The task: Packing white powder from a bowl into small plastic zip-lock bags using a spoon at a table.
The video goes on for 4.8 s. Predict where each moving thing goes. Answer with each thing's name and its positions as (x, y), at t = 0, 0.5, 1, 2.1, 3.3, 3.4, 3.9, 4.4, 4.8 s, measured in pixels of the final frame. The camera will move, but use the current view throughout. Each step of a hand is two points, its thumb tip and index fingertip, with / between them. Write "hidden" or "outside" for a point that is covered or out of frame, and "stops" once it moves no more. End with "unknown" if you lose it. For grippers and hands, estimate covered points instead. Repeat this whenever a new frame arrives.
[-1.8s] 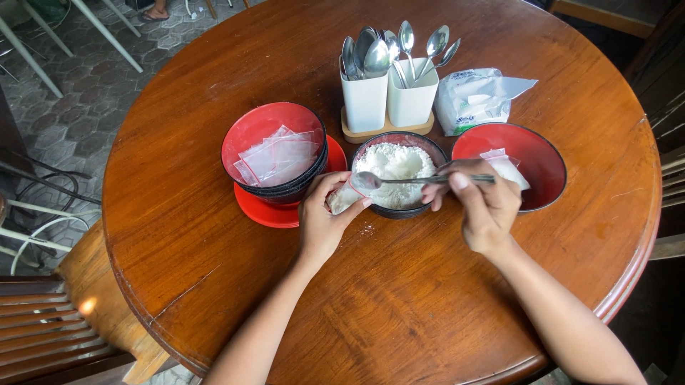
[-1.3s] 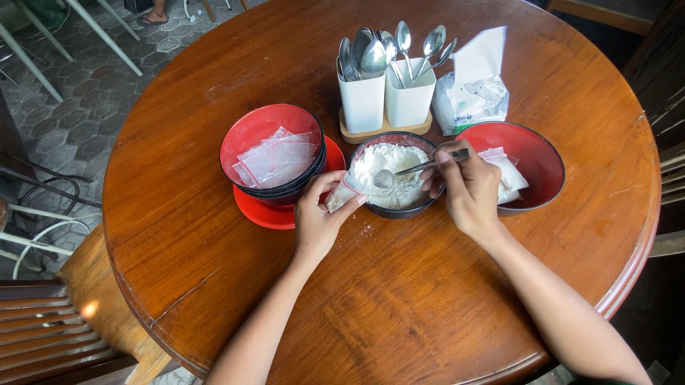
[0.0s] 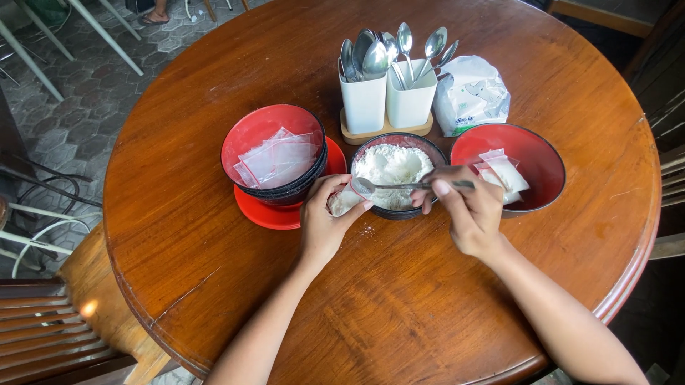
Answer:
long-handled metal spoon: (410, 186) (425, 165) (419, 167) (444, 152) (411, 173) (411, 173) (421, 165) (451, 149) (411, 185)
right hand: (442, 180)/(425, 185) (453, 153)/(440, 160) (443, 152)/(431, 161) (484, 133)/(470, 140) (433, 160)/(422, 169) (432, 159)/(421, 169) (450, 148)/(436, 155) (497, 128)/(482, 136) (444, 179)/(429, 186)

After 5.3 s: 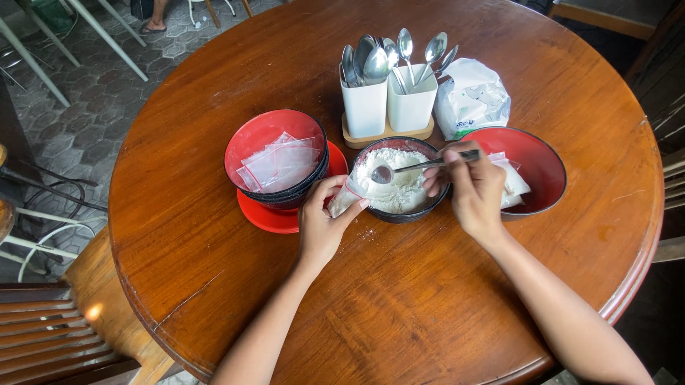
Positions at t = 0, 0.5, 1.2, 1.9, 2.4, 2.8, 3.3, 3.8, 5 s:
long-handled metal spoon: (422, 165) (420, 164) (422, 176) (417, 170) (415, 168) (416, 168) (414, 169) (417, 167) (412, 185)
right hand: (453, 154)/(438, 162) (450, 149)/(435, 155) (458, 166)/(440, 175) (440, 158)/(428, 168) (443, 155)/(429, 163) (442, 154)/(430, 163) (440, 155)/(427, 161) (446, 151)/(433, 157) (443, 178)/(429, 184)

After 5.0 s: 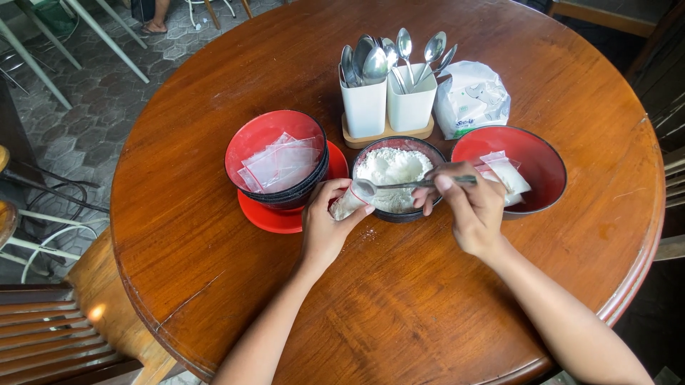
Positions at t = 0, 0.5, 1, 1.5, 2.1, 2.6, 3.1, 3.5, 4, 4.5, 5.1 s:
long-handled metal spoon: (412, 185) (439, 171) (434, 165) (428, 164) (410, 176) (413, 171) (415, 171) stops
left hand: (373, 209)/(351, 183) (372, 208)/(351, 182) (355, 194)/(345, 171) (351, 193)/(341, 171) (351, 193)/(340, 172) (359, 194)/(343, 174) stops
right hand: (443, 177)/(428, 183) (482, 167)/(461, 174) (470, 153)/(452, 158) (459, 153)/(445, 158) (429, 162)/(417, 171) (440, 156)/(426, 163) (440, 155)/(427, 162) (443, 153)/(430, 159) (448, 150)/(436, 157) (441, 153)/(427, 158) (443, 151)/(429, 157)

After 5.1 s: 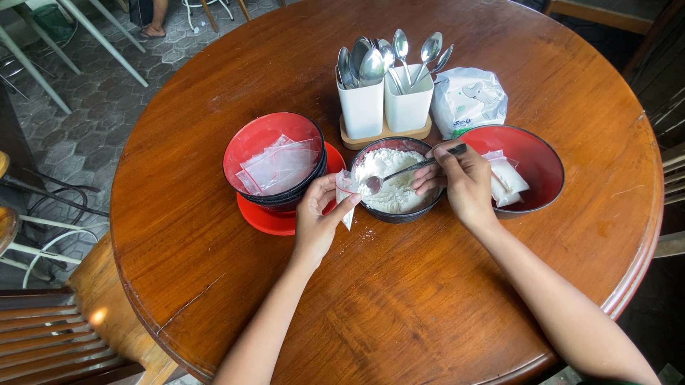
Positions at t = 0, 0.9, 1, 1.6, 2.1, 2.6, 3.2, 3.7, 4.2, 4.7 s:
long-handled metal spoon: (414, 167) (407, 192) (411, 192) (407, 169) (409, 167) (413, 164) (435, 151) (400, 190) (413, 166) (406, 173)
right hand: (440, 151)/(426, 157) (440, 190)/(422, 193) (444, 193)/(425, 194) (426, 159)/(415, 167) (432, 152)/(420, 161) (440, 148)/(426, 155) (474, 134)/(458, 140) (426, 189)/(411, 192) (439, 158)/(425, 164) (427, 161)/(416, 169)

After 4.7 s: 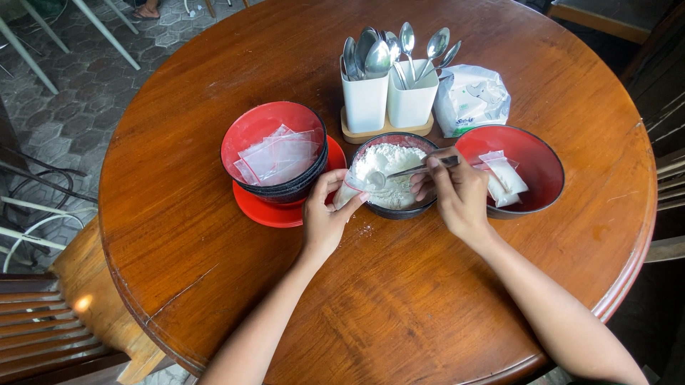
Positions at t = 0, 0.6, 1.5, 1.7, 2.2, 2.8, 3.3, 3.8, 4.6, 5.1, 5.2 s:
long-handled metal spoon: (411, 170) (421, 164) (437, 151) (448, 146) (428, 178) (411, 169) (408, 171) (417, 163) (406, 188) (418, 168) (414, 170)
right hand: (434, 159)/(422, 166) (449, 149)/(435, 155) (475, 133)/(461, 138) (490, 129)/(475, 137) (467, 177)/(446, 182) (432, 157)/(419, 165) (427, 159)/(415, 167) (446, 147)/(431, 152) (437, 188)/(419, 191) (442, 160)/(429, 168) (434, 160)/(422, 169)

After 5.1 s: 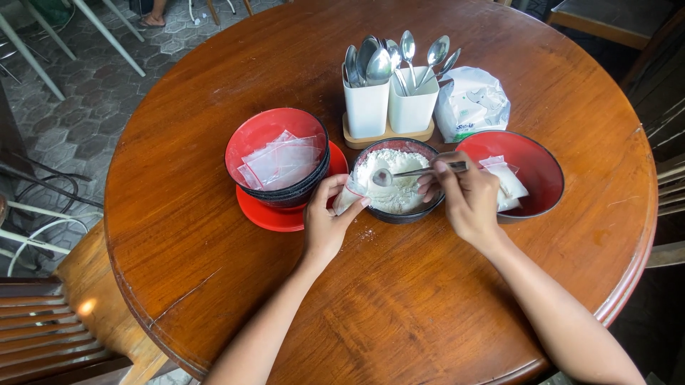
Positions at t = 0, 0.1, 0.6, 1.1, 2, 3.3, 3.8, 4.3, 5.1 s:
long-handled metal spoon: (418, 172) (415, 175) (415, 171) (416, 172) (404, 196) (421, 170) (427, 167) (418, 169) (422, 175)
right hand: (442, 165)/(429, 172) (435, 165)/(423, 173) (440, 159)/(426, 167) (441, 157)/(427, 166) (428, 203)/(416, 199) (449, 156)/(436, 163) (456, 151)/(441, 159) (444, 156)/(430, 163) (458, 167)/(439, 176)

